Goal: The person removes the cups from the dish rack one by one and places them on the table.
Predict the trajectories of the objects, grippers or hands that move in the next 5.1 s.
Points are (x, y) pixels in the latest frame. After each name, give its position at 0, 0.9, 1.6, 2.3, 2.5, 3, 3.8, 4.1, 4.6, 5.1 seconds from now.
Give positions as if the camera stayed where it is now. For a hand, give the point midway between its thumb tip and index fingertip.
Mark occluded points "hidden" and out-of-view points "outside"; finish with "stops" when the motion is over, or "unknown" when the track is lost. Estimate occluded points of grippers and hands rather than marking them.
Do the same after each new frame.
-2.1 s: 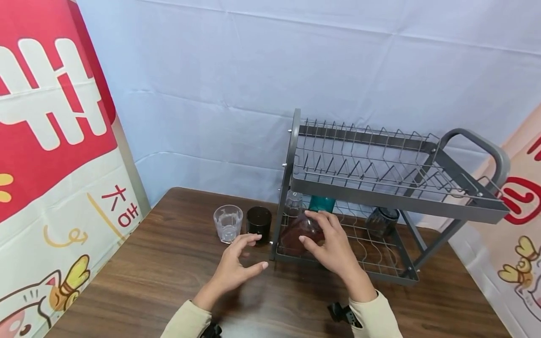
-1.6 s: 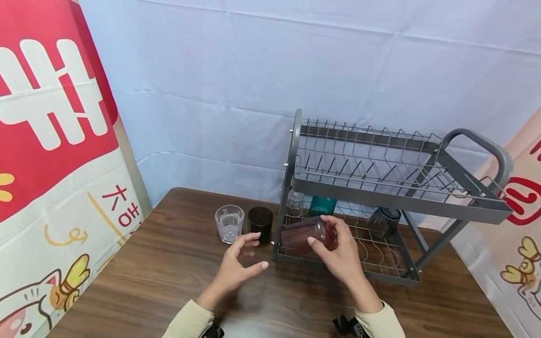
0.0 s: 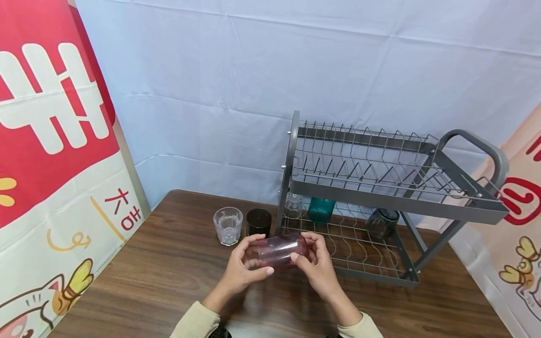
dark red translucent cup: (277, 252) (272, 252) (259, 256) (241, 255) (236, 254) (223, 250) (209, 240) (206, 237) (204, 234) (203, 230)
left hand: (274, 252) (264, 252) (257, 251) (245, 248) (241, 248) (231, 246) (219, 235) (216, 231) (213, 225) (213, 221)
right hand: (302, 245) (298, 248) (302, 250) (306, 243) (307, 239) (309, 234) (314, 226) (317, 223) (320, 218) (322, 209)

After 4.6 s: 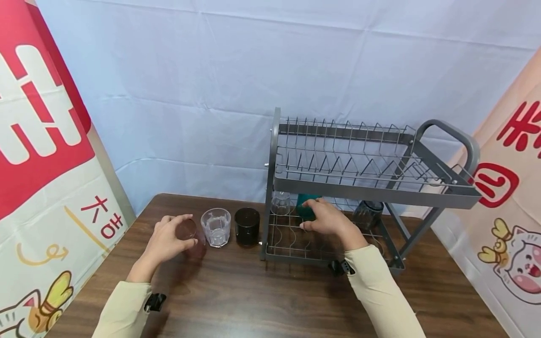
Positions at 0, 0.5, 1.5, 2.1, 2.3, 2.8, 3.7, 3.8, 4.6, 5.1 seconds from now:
dark red translucent cup: (191, 238) (190, 234) (188, 229) stops
left hand: (200, 228) (200, 224) (197, 217) (199, 216) (198, 215) (200, 214) (199, 213) (198, 213) (204, 225) (209, 232)
right hand: (308, 214) (308, 205) (312, 192) (310, 189) (311, 187) (312, 189) (313, 183) (312, 181) (316, 194) (318, 200)

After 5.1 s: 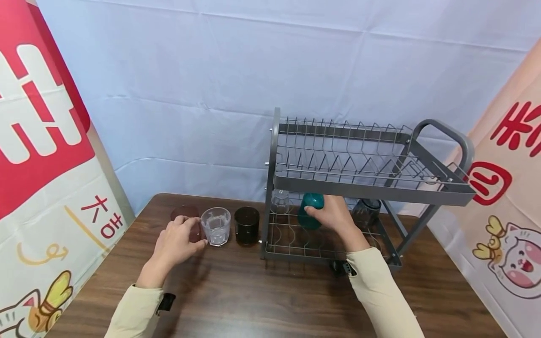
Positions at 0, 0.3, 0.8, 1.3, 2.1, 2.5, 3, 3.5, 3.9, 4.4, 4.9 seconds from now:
teal translucent cup: (310, 210) (310, 214) (311, 219) (308, 225) (303, 231) (299, 233) (296, 237) (289, 244) (280, 248) (273, 254) (272, 255)
left hand: (209, 230) (214, 233) (223, 238) (230, 241) (242, 247) (246, 246) (252, 247) (259, 252) (261, 251) (265, 254) (262, 256)
right hand: (317, 199) (317, 206) (316, 207) (313, 214) (310, 222) (309, 225) (311, 230) (307, 235) (302, 239) (297, 245) (295, 245)

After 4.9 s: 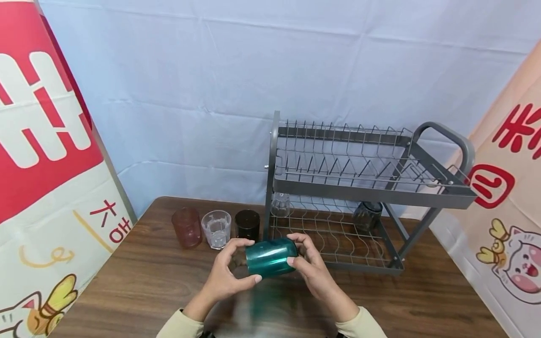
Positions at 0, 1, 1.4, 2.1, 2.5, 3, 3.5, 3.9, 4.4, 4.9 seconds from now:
teal translucent cup: (271, 257) (250, 261) (244, 261) (239, 259) (240, 254) (242, 252) (246, 252) stops
left hand: (262, 258) (250, 256) (250, 256) (248, 253) (250, 246) (253, 242) (258, 242) stops
right hand: (294, 248) (296, 249) (298, 245) (299, 236) (297, 225) (296, 218) (296, 214) (294, 209) (291, 205) (291, 196)

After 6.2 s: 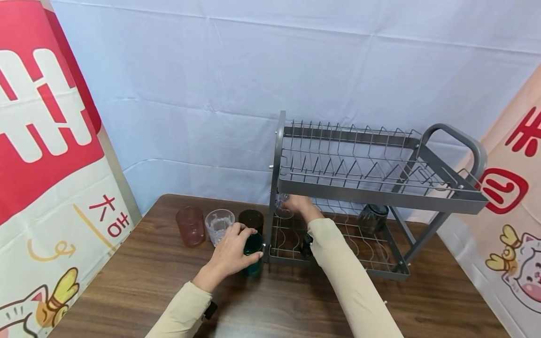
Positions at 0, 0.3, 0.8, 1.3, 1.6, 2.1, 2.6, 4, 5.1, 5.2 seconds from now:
small clear glass: (284, 206) (284, 205) (284, 205) (289, 209) (292, 213) (292, 219) (296, 225) (291, 245) (282, 253) (282, 253)
left hand: (265, 242) (266, 242) (265, 241) (265, 248) (266, 251) (270, 256) (273, 255) (279, 248) (285, 252) (284, 252)
right hand: (290, 203) (290, 204) (295, 188) (297, 197) (299, 202) (298, 213) (306, 216) (308, 241) (302, 251) (302, 250)

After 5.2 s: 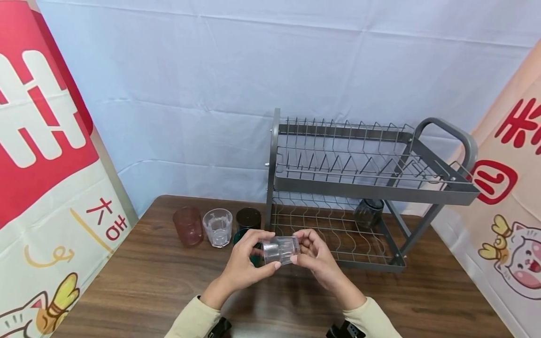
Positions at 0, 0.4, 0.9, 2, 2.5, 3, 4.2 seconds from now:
small clear glass: (281, 250) (277, 250) (267, 256) (243, 255) (234, 255) (225, 255) (217, 249)
left hand: (282, 249) (280, 250) (272, 254) (255, 249) (249, 250) (240, 250) (231, 244)
right hand: (300, 246) (302, 247) (307, 256) (320, 251) (331, 240) (335, 234) (350, 220)

